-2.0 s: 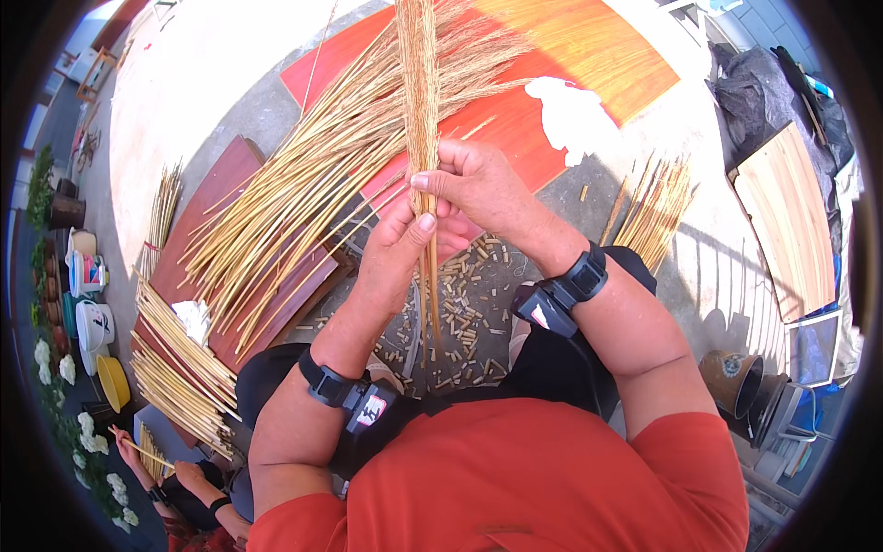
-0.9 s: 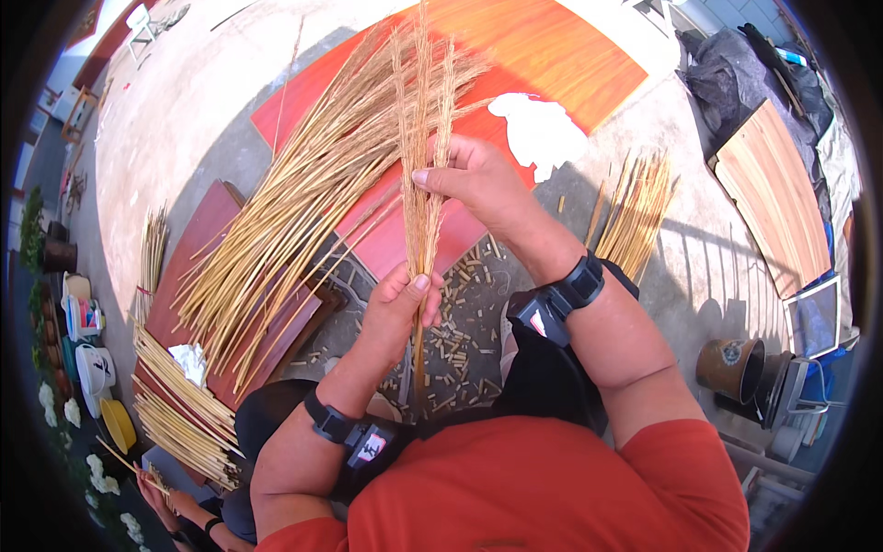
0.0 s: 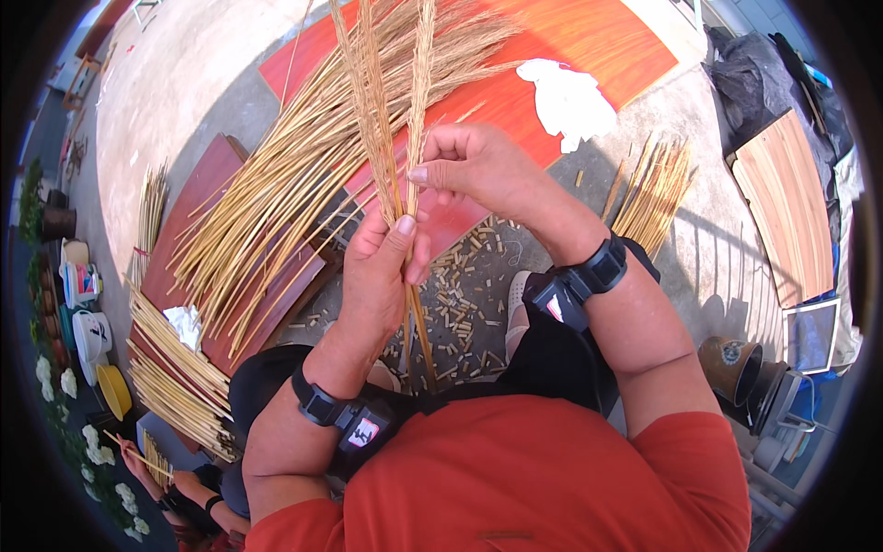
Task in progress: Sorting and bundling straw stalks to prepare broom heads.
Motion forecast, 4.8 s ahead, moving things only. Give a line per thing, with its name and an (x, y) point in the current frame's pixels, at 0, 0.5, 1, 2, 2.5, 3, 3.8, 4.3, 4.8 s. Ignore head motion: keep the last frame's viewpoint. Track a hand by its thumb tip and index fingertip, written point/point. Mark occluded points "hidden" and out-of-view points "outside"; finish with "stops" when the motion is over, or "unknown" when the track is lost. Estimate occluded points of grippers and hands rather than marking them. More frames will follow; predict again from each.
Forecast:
small bunch of three straw stalks: (400, 193) (403, 199) (404, 202) (402, 206) (405, 206) (417, 207) (406, 210) (402, 214) (397, 206)
right hand: (413, 168)/(415, 173) (435, 131)/(429, 138) (436, 144)/(435, 146) (435, 133)/(432, 143) (441, 141)/(440, 148) (454, 152)/(456, 153) (503, 75)/(491, 92) (425, 172)/(432, 177) (439, 155)/(430, 158)

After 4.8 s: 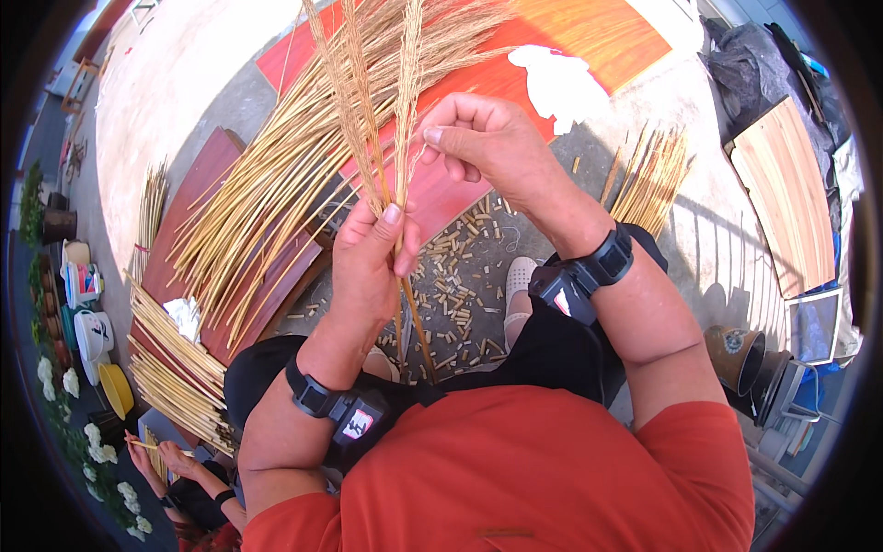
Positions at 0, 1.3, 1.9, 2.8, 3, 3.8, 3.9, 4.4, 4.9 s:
small bunch of three straw stalks: (388, 182) (406, 190) (369, 185) (424, 165) (426, 158) (431, 184) (432, 179) (437, 176) (454, 170)
left hand: (392, 199)/(408, 198) (414, 213)/(427, 214) (381, 200)/(392, 200) (424, 195)/(441, 190) (420, 191)/(438, 192) (437, 206)/(453, 204) (438, 207)/(452, 206) (436, 195)/(455, 200) (450, 192)/(465, 203)
right hand: (427, 129)/(419, 133) (444, 141)/(452, 137) (479, 93)/(487, 109) (417, 156)/(415, 162) (417, 146)/(417, 151) (419, 184)/(426, 189) (421, 168)/(423, 170) (435, 106)/(428, 121) (443, 87)/(426, 94)

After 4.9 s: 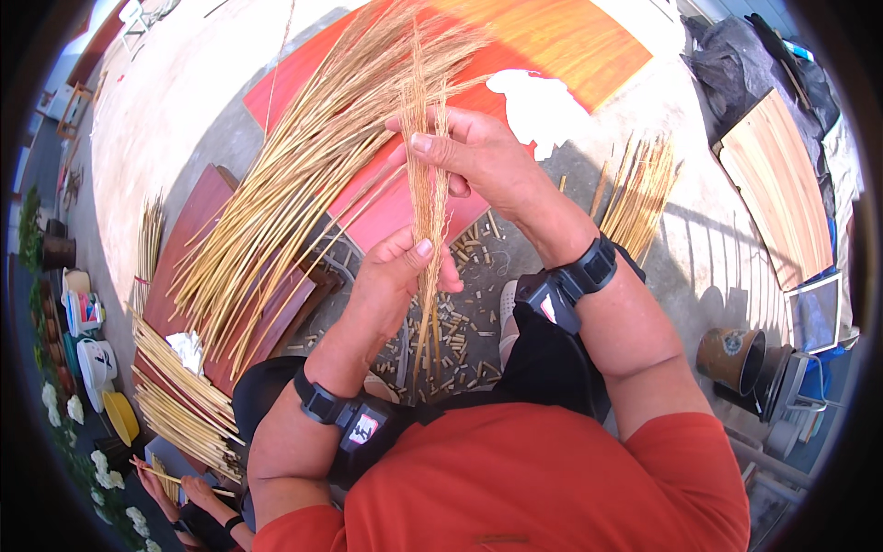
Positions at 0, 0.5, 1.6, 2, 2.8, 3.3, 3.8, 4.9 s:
small bunch of three straw stalks: (429, 214) (426, 201) (436, 183) (416, 167) (402, 174) (485, 192) (479, 253) (472, 245)
left hand: (428, 234)/(444, 242) (431, 214)/(435, 196) (403, 208)/(427, 210) (436, 246)/(448, 245) (425, 217)/(439, 213) (472, 307)/(483, 303) (469, 339)/(474, 340) (464, 300)/(477, 297)
right hand: (412, 136)/(398, 141) (394, 155)/(410, 166) (444, 85)/(446, 98) (476, 61)/(468, 60) (387, 158)/(383, 166) (486, 85)/(469, 82) (511, 76)/(496, 72) (510, 70)/(494, 60)

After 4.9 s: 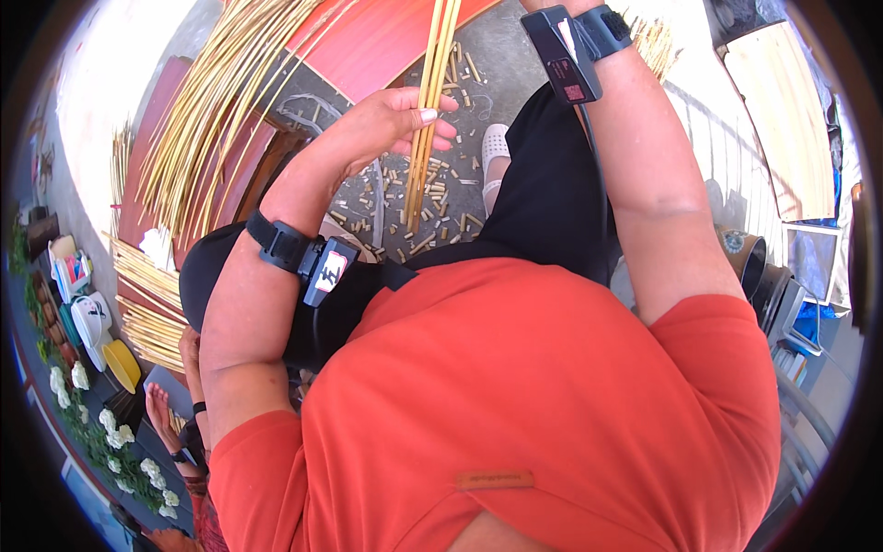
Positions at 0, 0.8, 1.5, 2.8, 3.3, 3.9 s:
small bunch of three straw stalks: (440, 48) (195, 60) (190, 32) (260, 23) (210, 54) (218, 20)
left hand: (434, 109)/(451, 110) (196, 45)/(205, 37) (244, 25)/(249, 20) (139, 98)/(145, 91) (157, 55)/(163, 47) (216, 16)/(234, 7)
right hand: outside (366, 4)/(341, 61) (401, 113)/(414, 121) (286, 81)/(233, 65) (307, 46)/(306, 31) (322, 117)/(313, 109)

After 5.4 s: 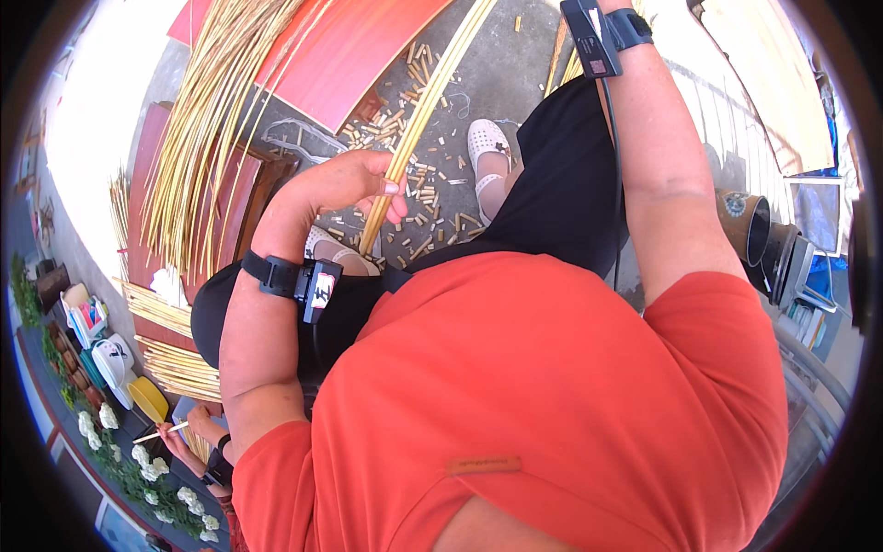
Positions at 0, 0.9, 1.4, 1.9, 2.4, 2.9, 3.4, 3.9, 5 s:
small bunch of three straw stalks: (444, 76) outside (220, 34) outside (626, 124) hidden hidden hidden hidden
left hand: (399, 181)/(403, 186) (380, 185)/(390, 183) (324, 83)/(328, 79) (154, 100)/(175, 66) (231, 107)/(237, 89) (282, 109)/(283, 97) (305, 107)/(309, 94) (327, 103)/(332, 88) (396, 105)/(396, 89)
right hand: outside outside outside outside (615, 129)/(612, 123) (572, 156)/(571, 156) (605, 124)/(609, 119) unknown

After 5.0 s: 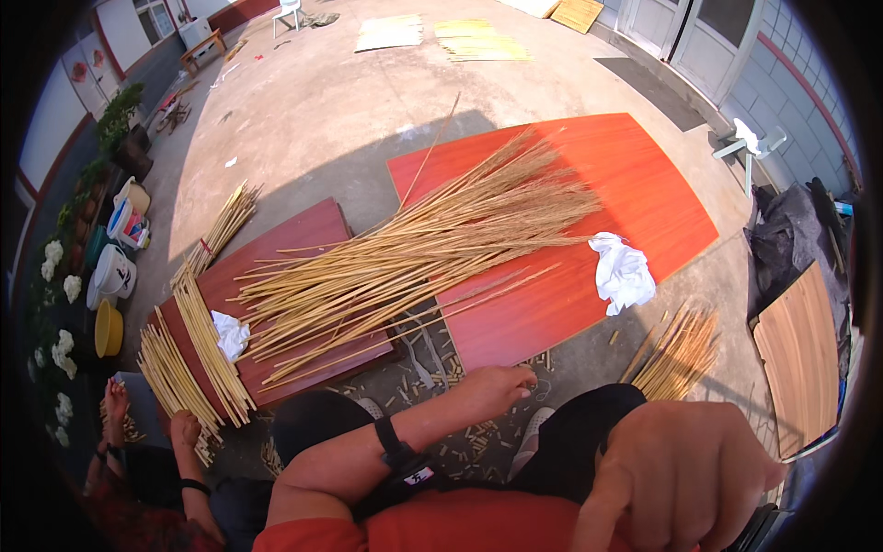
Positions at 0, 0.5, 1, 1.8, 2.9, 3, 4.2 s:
left hand: (525, 391)/(529, 378) (525, 383)/(530, 371) (512, 371)/(517, 359) (484, 334)/(484, 324) (404, 275)/(404, 261) (404, 275)/(404, 260) (425, 284)/(420, 276)
right hand: (801, 467)/(720, 532) (786, 425)/(721, 507) (765, 414)/(704, 488) (721, 467)/(707, 481) (776, 359)/(730, 415) (775, 360)/(732, 410) (631, 497)/(586, 483)

